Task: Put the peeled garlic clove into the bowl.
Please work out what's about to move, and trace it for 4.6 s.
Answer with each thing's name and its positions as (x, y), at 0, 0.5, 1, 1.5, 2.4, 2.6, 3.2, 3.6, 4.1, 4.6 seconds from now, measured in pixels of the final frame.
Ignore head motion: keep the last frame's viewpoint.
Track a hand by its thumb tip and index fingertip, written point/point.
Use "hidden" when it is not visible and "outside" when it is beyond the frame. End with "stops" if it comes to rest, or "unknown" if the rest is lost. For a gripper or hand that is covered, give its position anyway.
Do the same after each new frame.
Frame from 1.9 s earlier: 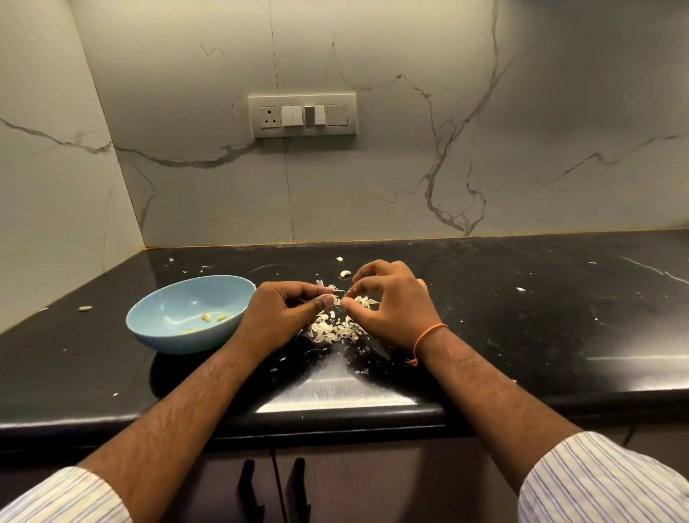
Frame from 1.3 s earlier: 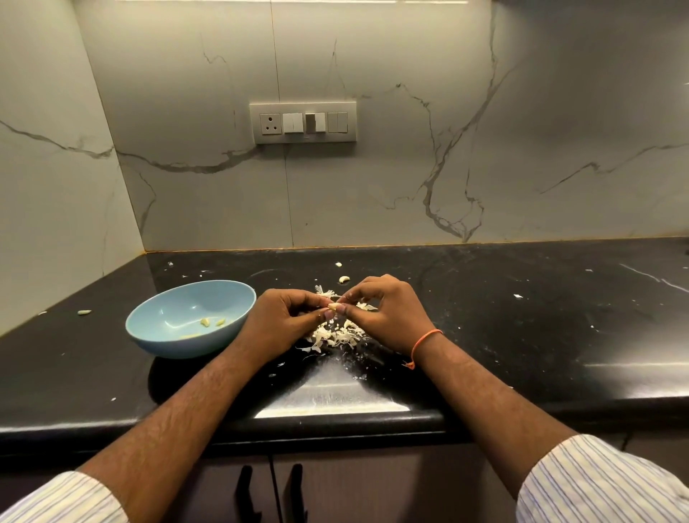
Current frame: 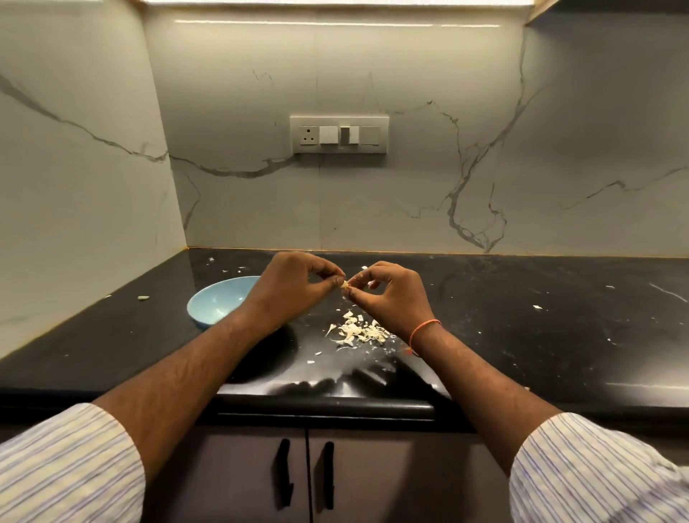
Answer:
garlic clove: (344, 284) (238, 316) stops
pile of garlic skins: (361, 330) (361, 330) (361, 330) (372, 316) (372, 316) (372, 316) (372, 316) (372, 316) (379, 320) (374, 316)
left hand: (341, 280)/(344, 273) (248, 281)/(250, 276) (354, 349)/(336, 311) (371, 319)/(367, 323) (353, 302)/(364, 291) (352, 303)/(359, 293) (356, 297)/(360, 296) (358, 300)/(362, 294) (373, 312)/(376, 303) (373, 309)/(372, 302)
right hand: (344, 292)/(350, 289) (276, 283)/(269, 278) (387, 314)/(402, 288) (375, 323)/(371, 317) (394, 305)/(386, 288) (397, 299)/(389, 291) (407, 338)/(413, 333) (402, 330)/(407, 329) (391, 310)/(394, 312) (377, 303)/(378, 300)

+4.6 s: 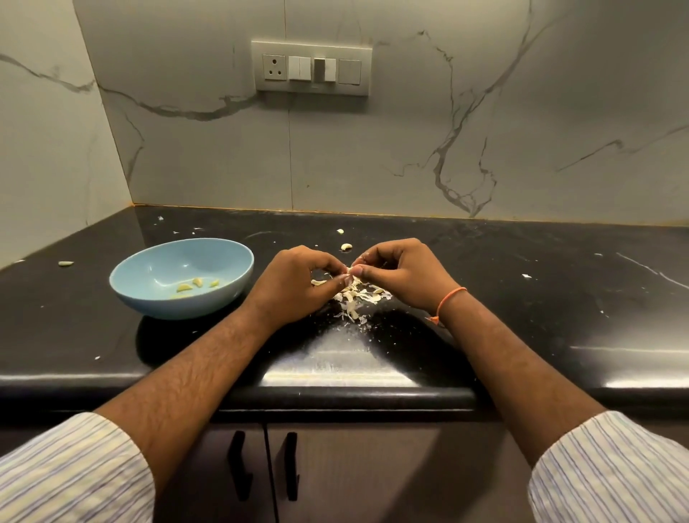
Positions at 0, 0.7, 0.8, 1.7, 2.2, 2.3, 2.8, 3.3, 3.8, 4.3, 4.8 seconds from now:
garlic clove: (350, 272) (333, 263) (333, 262) (335, 247) (339, 245) (338, 246) (345, 254) (340, 251) (338, 253) (347, 247) (343, 256)
left hand: (350, 279)/(348, 270) (333, 267)/(340, 251) (337, 266)/(339, 249) (330, 246)/(331, 247) (339, 251)/(337, 239) (337, 250)/(336, 238) (339, 257)/(341, 247) (335, 253)/(333, 249) (332, 254)/(332, 257) (327, 251)/(327, 249) (337, 257)/(336, 254)
right hand: (355, 272)/(356, 268) (378, 249)/(379, 249) (366, 237)/(367, 234) (342, 257)/(344, 243) (345, 249)/(342, 246) (343, 249)/(342, 247) (351, 262)/(344, 263) (348, 255)/(343, 256) (341, 256)/(344, 252) (349, 248)/(351, 252) (347, 259)/(346, 260)

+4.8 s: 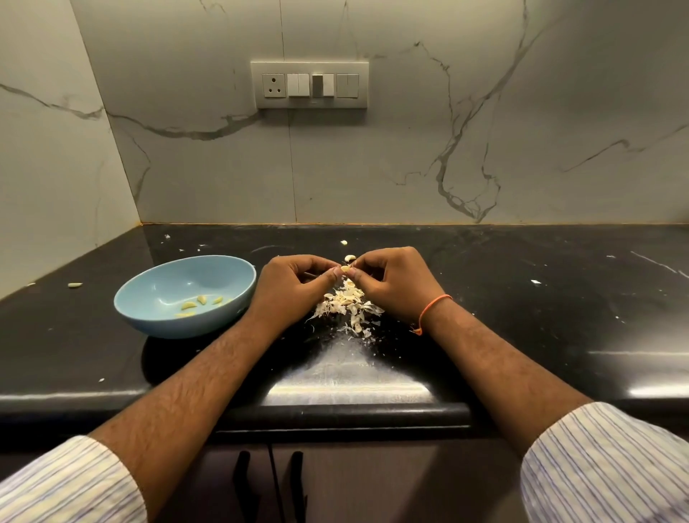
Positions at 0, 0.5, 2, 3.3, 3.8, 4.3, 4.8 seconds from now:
left hand: (338, 270)/(338, 267) (334, 269)/(336, 272) (332, 270)/(334, 269) (332, 270)/(334, 258) (335, 274)/(329, 258) (327, 271)/(330, 256) (335, 267)/(337, 257)

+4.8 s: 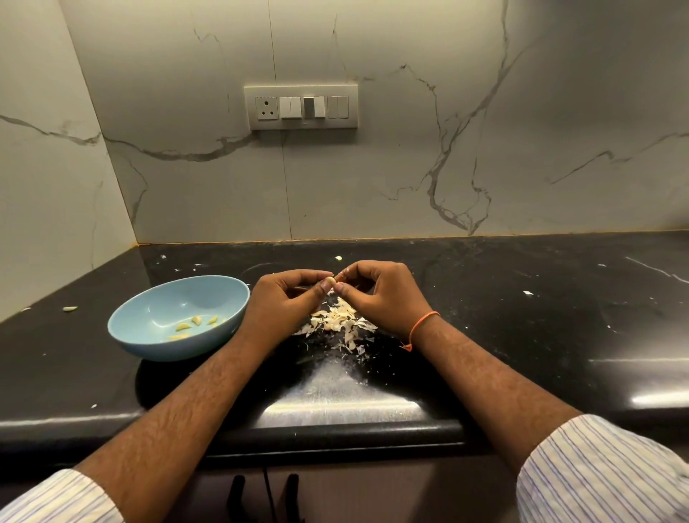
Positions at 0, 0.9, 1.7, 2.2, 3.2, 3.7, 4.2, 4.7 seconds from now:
garlic clove: (331, 281) (333, 285) (334, 286) (333, 286) (334, 282) (331, 283) (307, 249) (217, 323)
left hand: (328, 284)/(329, 274) (325, 284)/(328, 277) (328, 285)/(330, 278) (327, 285)/(329, 276) (328, 285)/(329, 273) (326, 287)/(324, 276) (295, 251)/(297, 239) (204, 274)/(207, 264)
right hand: (336, 285)/(338, 283) (337, 288)/(338, 289) (339, 289)/(338, 291) (341, 290)/(338, 295) (346, 286)/(346, 285) (344, 286)/(342, 279) (310, 253)/(314, 260) (236, 282)/(236, 281)

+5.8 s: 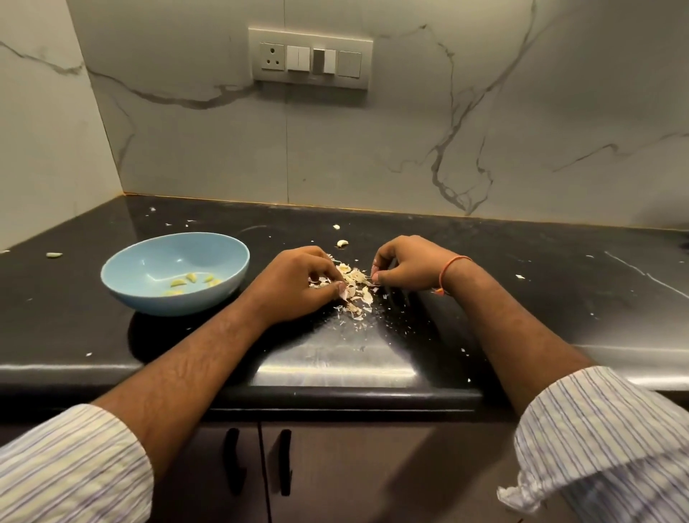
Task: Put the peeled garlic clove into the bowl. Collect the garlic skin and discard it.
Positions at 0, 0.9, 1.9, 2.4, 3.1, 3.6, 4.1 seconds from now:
pile of garlic skins: (351, 286) (349, 291) (340, 288) (332, 290) (333, 292) (333, 294) (317, 286)
left hand: (346, 287)/(344, 285) (336, 277)/(343, 277) (319, 252)/(320, 247) (321, 254)/(317, 258) (288, 212)/(315, 229) (304, 214)/(317, 217) (285, 215)/(315, 222)
right hand: (375, 277)/(375, 280) (361, 268)/(360, 259) (353, 274)/(349, 268) (341, 276)/(330, 264) (328, 264)/(314, 270) (339, 275)/(350, 275) (301, 289)/(304, 286)

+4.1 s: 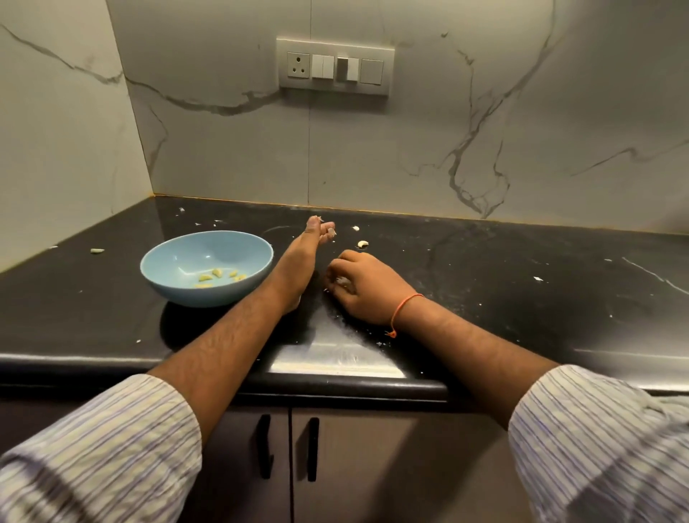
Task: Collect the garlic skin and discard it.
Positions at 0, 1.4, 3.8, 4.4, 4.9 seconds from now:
pile of garlic skins: (342, 284) (349, 245) hidden hidden hidden
left hand: (316, 215)/(341, 223) (325, 203)/(342, 193) unknown
right hand: (327, 286)/(330, 283) (325, 210)/(317, 222) outside unknown

